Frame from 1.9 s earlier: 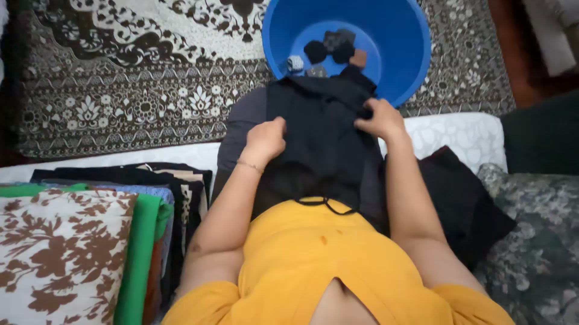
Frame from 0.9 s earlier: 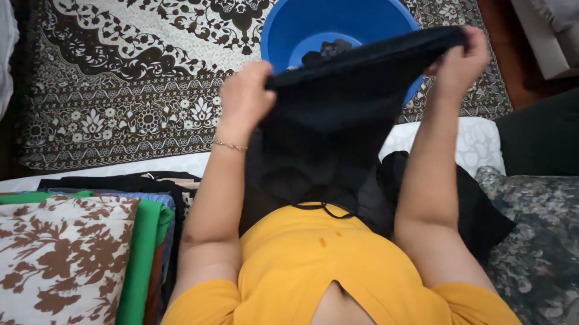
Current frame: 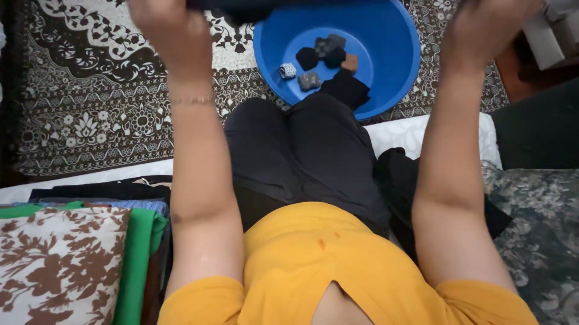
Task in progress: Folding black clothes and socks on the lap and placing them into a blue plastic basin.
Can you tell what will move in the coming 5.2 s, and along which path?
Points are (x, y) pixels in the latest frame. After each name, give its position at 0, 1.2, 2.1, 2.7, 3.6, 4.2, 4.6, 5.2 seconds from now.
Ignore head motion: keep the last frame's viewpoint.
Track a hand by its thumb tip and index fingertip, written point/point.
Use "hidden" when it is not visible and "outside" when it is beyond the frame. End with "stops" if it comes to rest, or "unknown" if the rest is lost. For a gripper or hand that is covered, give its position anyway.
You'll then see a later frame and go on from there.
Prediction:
black camisole with thin straps: hidden (296, 127) (299, 98) (299, 116) (301, 140) (306, 145) (307, 135) (309, 129)

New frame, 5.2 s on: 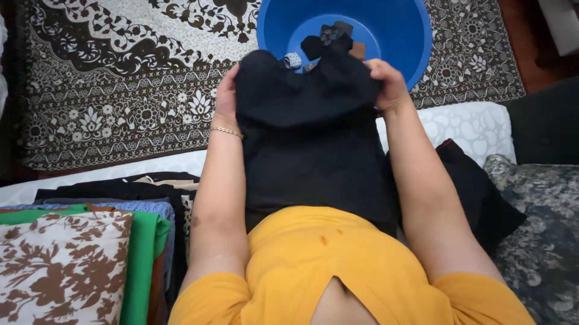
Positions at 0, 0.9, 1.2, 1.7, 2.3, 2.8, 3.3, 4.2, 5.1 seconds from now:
black camisole with thin straps: (312, 134) (300, 133) (299, 134) (301, 123) (308, 35) (303, 158) (303, 116) (303, 125) (310, 112)
left hand: (239, 68)/(256, 65) (209, 44)/(213, 34) (214, 48)/(215, 37) (204, 40)/(200, 25) (166, 36)/(163, 15) (217, 177)/(218, 181) (223, 102)/(235, 96) (223, 95)/(223, 97) (229, 117)/(217, 103)
right hand: (375, 73)/(371, 72) (355, 111)/(360, 99) (362, 116)/(365, 104) (394, 54)/(398, 45) (446, 53)/(452, 47) (436, 205)/(433, 194) (375, 103)/(378, 99) (382, 106)/(379, 101) (399, 88)/(395, 86)

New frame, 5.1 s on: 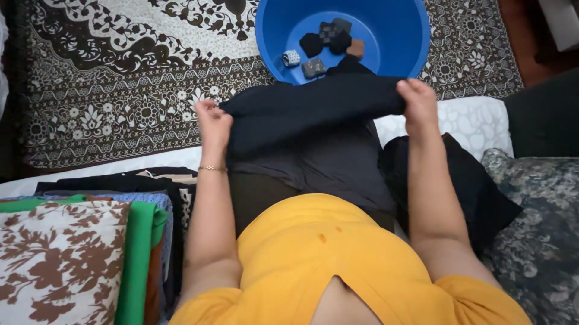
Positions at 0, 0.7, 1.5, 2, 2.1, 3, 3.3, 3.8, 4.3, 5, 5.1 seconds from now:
black camisole with thin straps: (308, 110) (299, 41) (304, 130) (308, 132) (308, 131) (307, 123) (285, 120) (257, 117) (263, 132) (260, 123) (259, 124)
left hand: (227, 116)/(214, 102) (192, 59)/(177, 48) (240, 114)/(229, 109) (257, 135)/(247, 110) (253, 136)/(245, 114) (321, 165)/(314, 128) (312, 151)/(322, 140) (227, 120)/(228, 112) (234, 119)/(233, 101) (226, 114)/(217, 102) (220, 113)/(212, 101)
right hand: (396, 86)/(393, 84) (415, 46)/(416, 54) (365, 118)/(368, 119) (354, 116)/(355, 112) (353, 120)/(358, 107) (374, 119)/(367, 116) (320, 104)/(319, 75) (233, 144)/(229, 129) (270, 91)/(272, 76) (263, 170)/(248, 153) (274, 166)/(250, 155)

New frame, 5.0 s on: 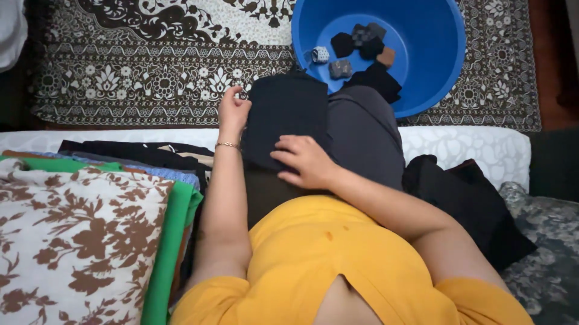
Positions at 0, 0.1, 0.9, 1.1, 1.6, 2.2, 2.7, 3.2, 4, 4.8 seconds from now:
black camisole with thin straps: (286, 119) (286, 120) (336, 101) (350, 87) (374, 74) (292, 150) (291, 139) (288, 122) (294, 125) (366, 107)
left hand: (249, 103)/(241, 89) (245, 101)/(238, 87) (287, 144)/(276, 121) (282, 166)/(289, 157) (249, 193)/(242, 197) (220, 143)/(222, 120) (278, 133)/(301, 140) (259, 113)/(248, 111) (257, 105)/(247, 113) (309, 103)/(298, 77)
right hand: (286, 169)/(276, 149) (297, 166)/(275, 151) (356, 91)/(344, 72) (370, 76)/(361, 62) (397, 61)/(393, 47) (312, 187)/(294, 170) (316, 167)/(311, 163) (312, 95)/(319, 78) (318, 120)/(319, 128) (373, 107)/(375, 95)

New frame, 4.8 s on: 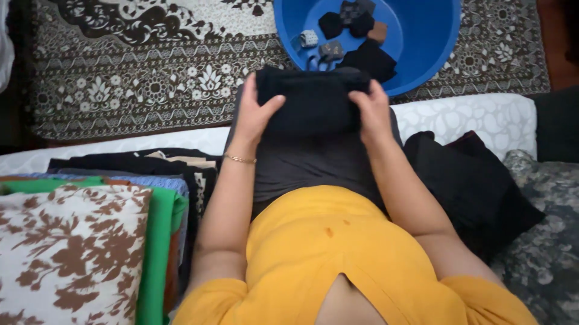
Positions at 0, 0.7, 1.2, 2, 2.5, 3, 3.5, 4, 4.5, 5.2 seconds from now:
black camisole with thin straps: (312, 102) (370, 108) (375, 106) (402, 103) stops
charcoal black top: (463, 179) (463, 179) (463, 179) (463, 179) (455, 169) (528, 96) (334, 75) (320, 84) (335, 105) (344, 62)
left hand: (282, 97)/(269, 72) (331, 102)/(314, 95) (329, 99)/(317, 93) (345, 104)/(326, 69) (338, 102)/(323, 74) (350, 108)/(344, 77) (270, 58)/(306, 42) (306, 80)/(287, 54) (304, 122)/(307, 105) (236, 120)/(240, 114)
right hand: (352, 93)/(353, 81) (397, 100)/(400, 108) (396, 107)/(408, 100) (429, 156)/(449, 138) (471, 162)/(487, 155) outside (354, 145)/(360, 136) (334, 113)/(330, 100) (372, 71)/(363, 70) (505, 88)/(474, 84)

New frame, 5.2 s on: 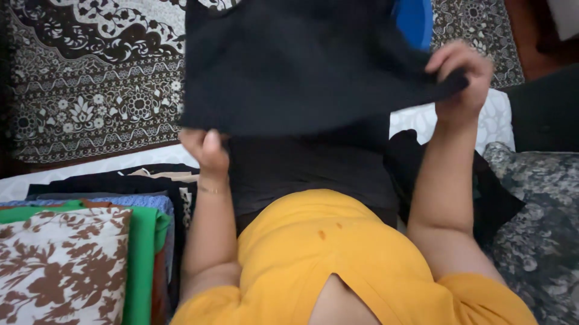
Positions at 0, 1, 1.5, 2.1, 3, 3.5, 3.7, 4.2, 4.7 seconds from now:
charcoal black top: (299, 70) (325, 113) (319, 107) (314, 17) (305, 119) (307, 116) (298, 114) (254, 112) (248, 116)
left hand: (209, 130)/(213, 124) (267, 112)/(260, 102) (236, 101)/(248, 96) outside (235, 136)/(219, 121) (306, 146)/(299, 114) (318, 147)/(315, 117) (183, 107)/(221, 100) (219, 130)/(214, 118)
right hand: (471, 86)/(443, 82) (414, 111)/(407, 93) (404, 112)/(403, 112) outside/(457, 3) (385, 131)/(387, 138) (396, 127)/(391, 119) (392, 97)/(379, 92) (230, 158)/(219, 127) (268, 170)/(244, 154)

